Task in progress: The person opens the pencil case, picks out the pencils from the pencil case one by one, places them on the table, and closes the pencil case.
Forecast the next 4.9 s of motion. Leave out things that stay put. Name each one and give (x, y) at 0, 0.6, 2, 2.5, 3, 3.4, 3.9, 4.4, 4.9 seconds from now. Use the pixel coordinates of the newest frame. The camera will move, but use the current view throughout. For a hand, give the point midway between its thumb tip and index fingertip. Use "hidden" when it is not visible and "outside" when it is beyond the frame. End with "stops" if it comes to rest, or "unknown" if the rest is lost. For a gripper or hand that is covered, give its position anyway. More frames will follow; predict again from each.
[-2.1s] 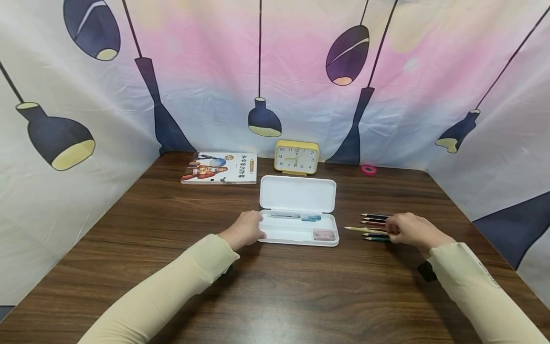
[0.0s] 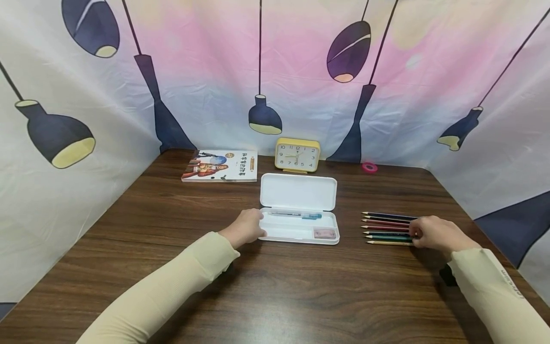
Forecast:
right hand: (407, 242) (388, 228) (337, 198) (326, 182) (321, 184) (323, 188) (327, 202) (330, 219) (329, 230)

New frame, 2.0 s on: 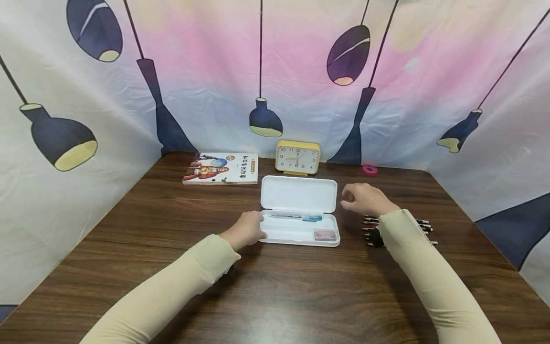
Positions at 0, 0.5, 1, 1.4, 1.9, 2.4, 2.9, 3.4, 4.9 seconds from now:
right hand: (337, 200) (326, 184) (321, 186) (324, 190) (327, 204) (330, 220) (329, 232) stops

